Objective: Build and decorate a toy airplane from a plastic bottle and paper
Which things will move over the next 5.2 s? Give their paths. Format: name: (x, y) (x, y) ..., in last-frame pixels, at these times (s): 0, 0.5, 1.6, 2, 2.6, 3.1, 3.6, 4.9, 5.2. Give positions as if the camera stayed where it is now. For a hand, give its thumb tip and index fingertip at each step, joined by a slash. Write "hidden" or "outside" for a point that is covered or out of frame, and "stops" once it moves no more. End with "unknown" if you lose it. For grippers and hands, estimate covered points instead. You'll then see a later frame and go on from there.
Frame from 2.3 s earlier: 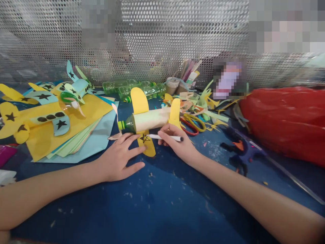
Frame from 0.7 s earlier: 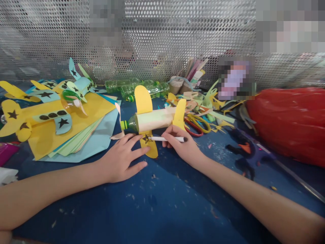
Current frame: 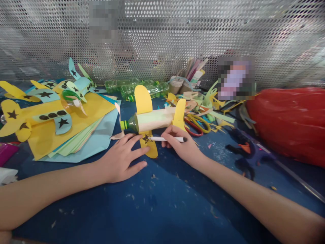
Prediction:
right hand: (161, 134)/(165, 139) (161, 134)/(165, 139) (162, 134)/(166, 139) (162, 134)/(166, 140) (162, 134)/(166, 139) (163, 134)/(166, 140) (168, 127)/(167, 137) (166, 126)/(167, 138) (163, 131)/(170, 136)

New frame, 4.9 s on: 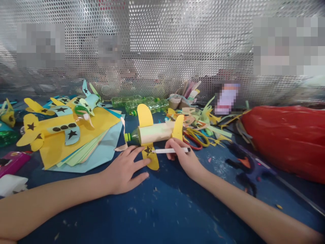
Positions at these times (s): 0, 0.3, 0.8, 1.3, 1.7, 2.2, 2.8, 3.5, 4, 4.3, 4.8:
right hand: (166, 139)/(168, 150) (164, 144)/(170, 149) (163, 145)/(170, 150) (163, 145)/(170, 151) (163, 145)/(170, 150) (163, 144)/(170, 150) (164, 145)/(171, 151) (163, 144)/(171, 150) (161, 146)/(169, 151) stops

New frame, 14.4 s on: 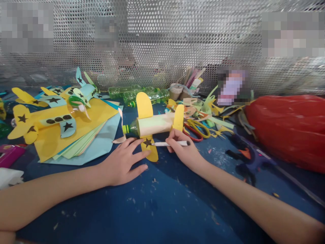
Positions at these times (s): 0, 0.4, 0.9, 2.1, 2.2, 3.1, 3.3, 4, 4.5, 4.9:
green bottle airplane with yellow paper wings: (151, 125) (151, 125) (151, 125) (151, 125) (151, 125) (150, 124) (150, 122) (151, 119) (149, 116) (148, 117)
white marker with black tip: (171, 144) (172, 144) (172, 144) (173, 143) (173, 143) (175, 143) (182, 138) (205, 120) (195, 121) (197, 122)
left hand: (145, 166)/(150, 153) (146, 166)/(150, 153) (146, 166)/(150, 153) (146, 166)/(150, 153) (146, 166)/(150, 153) (145, 164)/(149, 151) (144, 163)/(149, 147) (168, 149)/(169, 140) (169, 117)/(170, 105) (171, 112)/(170, 111)
right hand: (165, 139)/(171, 143) (166, 139)/(172, 143) (167, 139)/(173, 143) (168, 139)/(174, 143) (167, 139)/(174, 143) (171, 131)/(173, 142) (182, 130)/(180, 136) (198, 112)/(198, 112) (187, 118)/(189, 115) (192, 117)/(191, 119)

